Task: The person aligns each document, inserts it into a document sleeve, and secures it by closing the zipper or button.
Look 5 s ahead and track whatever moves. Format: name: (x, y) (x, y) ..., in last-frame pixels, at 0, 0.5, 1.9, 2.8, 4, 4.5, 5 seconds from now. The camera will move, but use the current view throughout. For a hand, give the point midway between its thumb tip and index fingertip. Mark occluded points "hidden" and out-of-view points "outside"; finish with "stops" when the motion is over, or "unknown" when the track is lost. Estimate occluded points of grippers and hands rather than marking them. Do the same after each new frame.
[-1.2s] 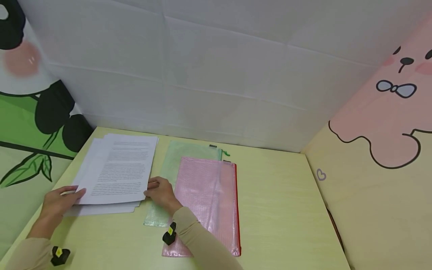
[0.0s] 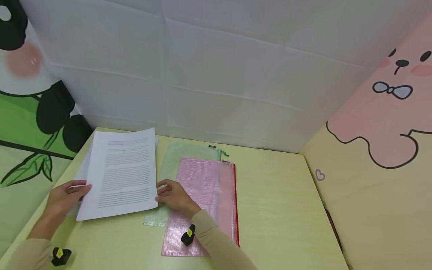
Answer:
white printed paper sheet: (122, 173) (134, 167) (179, 162) (197, 169) (205, 195) (206, 185) (213, 178)
left hand: (84, 185) (98, 180) (140, 175) (158, 180) (166, 187) (170, 185) (177, 182)
right hand: (150, 193) (164, 190) (203, 176) (223, 174) (231, 182) (231, 180) (237, 179)

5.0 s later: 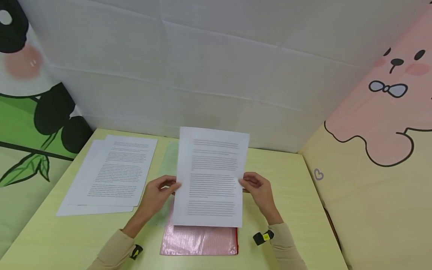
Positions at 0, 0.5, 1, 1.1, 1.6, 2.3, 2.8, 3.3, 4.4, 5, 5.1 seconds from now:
white printed paper sheet: (211, 178) (222, 182) (232, 187) (234, 188) (247, 191) (266, 196) (274, 202) (278, 206) (277, 209) (275, 202) (274, 201)
pink document sleeve with red zipper: (200, 234) (200, 234) (200, 234) (200, 234) (200, 234) (200, 234) (200, 234) (200, 234) (225, 214) (219, 212) (219, 213)
left hand: (175, 182) (186, 186) (194, 191) (196, 191) (202, 196) (208, 203) (215, 206) (225, 211) stops
right hand: (235, 179) (244, 182) (253, 186) (255, 186) (267, 191) (284, 198) (291, 204) (297, 208) (295, 210) (294, 204) (293, 203)

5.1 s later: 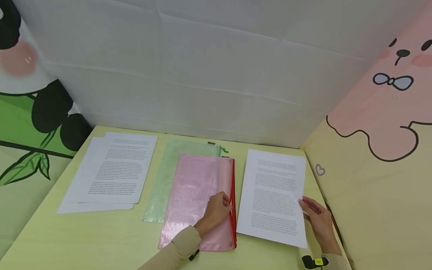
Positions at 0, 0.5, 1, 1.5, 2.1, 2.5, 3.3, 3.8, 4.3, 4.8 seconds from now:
white printed paper sheet: (273, 197) (269, 196) (268, 198) (265, 199) (264, 199) (264, 198) (266, 196) (264, 197) stops
right hand: (292, 199) (290, 198) (289, 197) (286, 196) (285, 196) (285, 196) (286, 195) (285, 197) stops

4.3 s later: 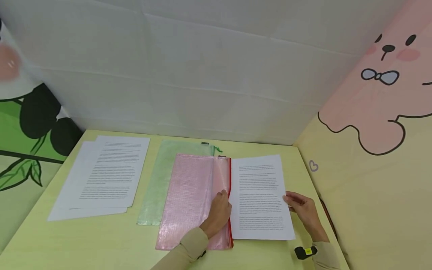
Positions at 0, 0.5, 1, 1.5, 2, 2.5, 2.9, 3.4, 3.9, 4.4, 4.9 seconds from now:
white printed paper sheet: (257, 197) (256, 195) (253, 195) (247, 195) (239, 195) (234, 194) (228, 195) (222, 194) (219, 194) (215, 194) (212, 195)
pink document sleeve with red zipper: (198, 201) (199, 201) (202, 200) (204, 200) (205, 199) (206, 199) (207, 199) (208, 198) stops
left hand: (221, 200) (221, 199) (223, 199) (225, 198) (227, 197) (228, 197) (229, 196) stops
right hand: (278, 195) (277, 194) (273, 193) (267, 194) (259, 194) (253, 194) (248, 194) (242, 193) (239, 192) (236, 192) (234, 192)

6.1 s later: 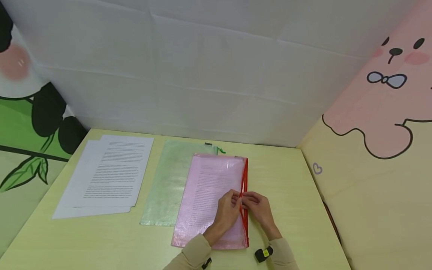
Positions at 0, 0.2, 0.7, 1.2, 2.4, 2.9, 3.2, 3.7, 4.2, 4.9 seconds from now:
left hand: (235, 197) (235, 197) (236, 199) (237, 203) (229, 217) (228, 225) (231, 232) (233, 236) (233, 231) (233, 227)
right hand: (236, 196) (239, 196) (243, 199) (242, 210) (237, 236) (236, 233) (237, 227) (236, 221) stops

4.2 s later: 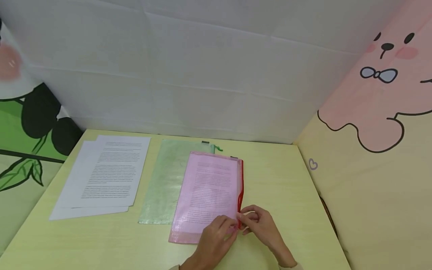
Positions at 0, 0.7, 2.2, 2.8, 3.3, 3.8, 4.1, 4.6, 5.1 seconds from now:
right hand: (233, 214) (232, 216) (235, 208) (236, 200) (237, 191) (239, 183) (238, 179) (239, 174) (240, 168)

